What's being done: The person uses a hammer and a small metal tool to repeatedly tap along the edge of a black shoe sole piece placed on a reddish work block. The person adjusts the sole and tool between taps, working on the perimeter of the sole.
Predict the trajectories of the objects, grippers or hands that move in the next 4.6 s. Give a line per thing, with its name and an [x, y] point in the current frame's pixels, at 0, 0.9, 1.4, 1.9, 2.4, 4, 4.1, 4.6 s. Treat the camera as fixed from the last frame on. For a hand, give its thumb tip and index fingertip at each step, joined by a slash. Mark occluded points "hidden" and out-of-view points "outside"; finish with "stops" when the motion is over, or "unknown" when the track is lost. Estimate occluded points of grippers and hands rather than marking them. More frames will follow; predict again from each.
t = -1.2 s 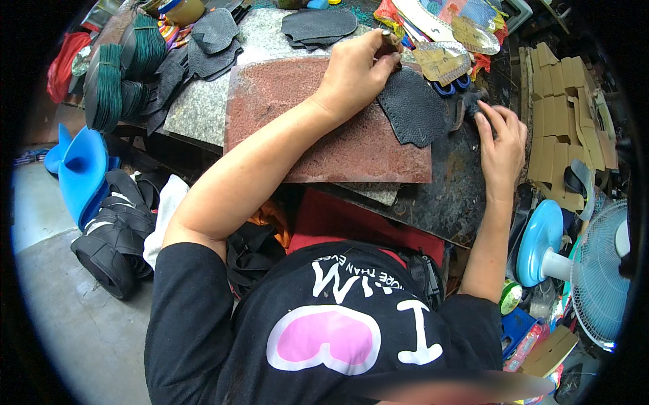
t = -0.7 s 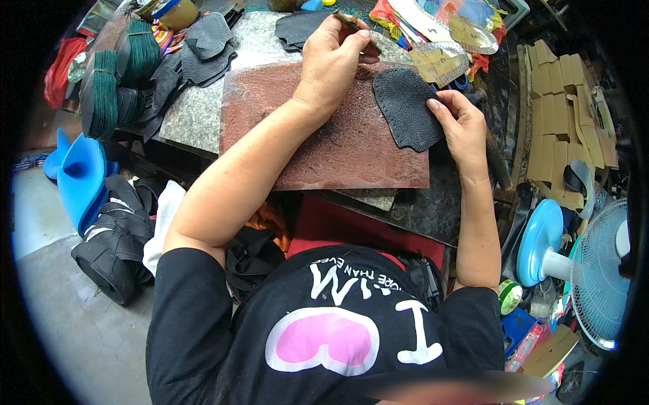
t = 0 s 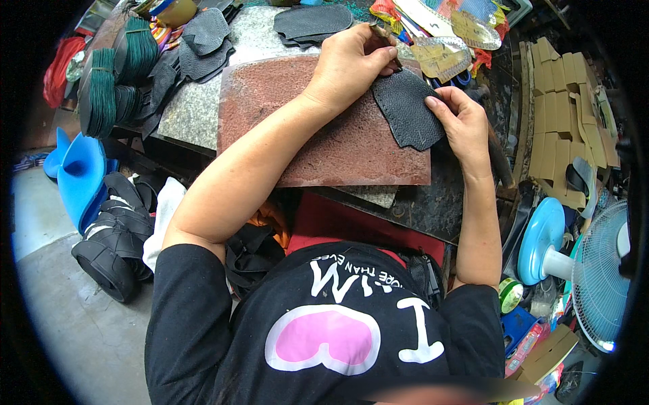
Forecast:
black leather sole piece: [408, 108] [412, 123] stops
small metal punch tool: [385, 43] [426, 58] [382, 36] [411, 50] [387, 38] [422, 57] [413, 50] [386, 36]
wooden-handled hammer: [494, 148] [595, 163] [455, 109] [599, 177] [457, 109] [487, 118] [486, 118] [456, 105]
left hand: [393, 50]/[391, 43] [416, 64]/[417, 55] [391, 43]/[392, 39] [412, 59]/[410, 50] [399, 42]/[398, 41] [422, 63]/[417, 51] [418, 58]/[413, 47] [391, 41]/[392, 37]
right hand: [426, 100]/[429, 96] [608, 158]/[580, 113] [466, 119]/[465, 99] [593, 138]/[586, 93] [470, 121]/[469, 102] [495, 126]/[493, 104] [492, 131]/[492, 109] [468, 123]/[469, 103]

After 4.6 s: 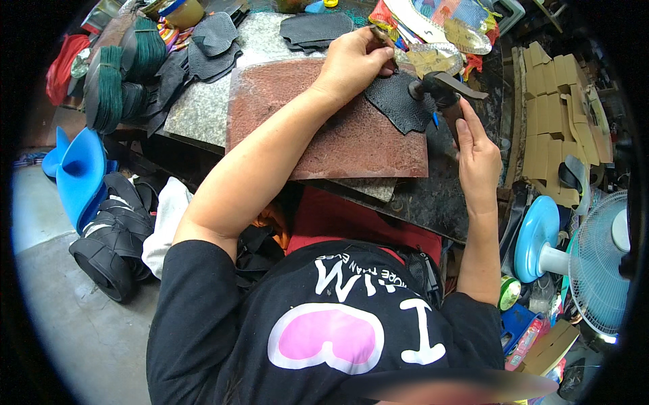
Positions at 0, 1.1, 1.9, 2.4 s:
wooden-handled hammer: [448, 104] [470, 119] [481, 145] [481, 145]
right hand: [461, 122]/[461, 103] [473, 125]/[478, 112] [423, 85]/[428, 81] [420, 83]/[425, 80]

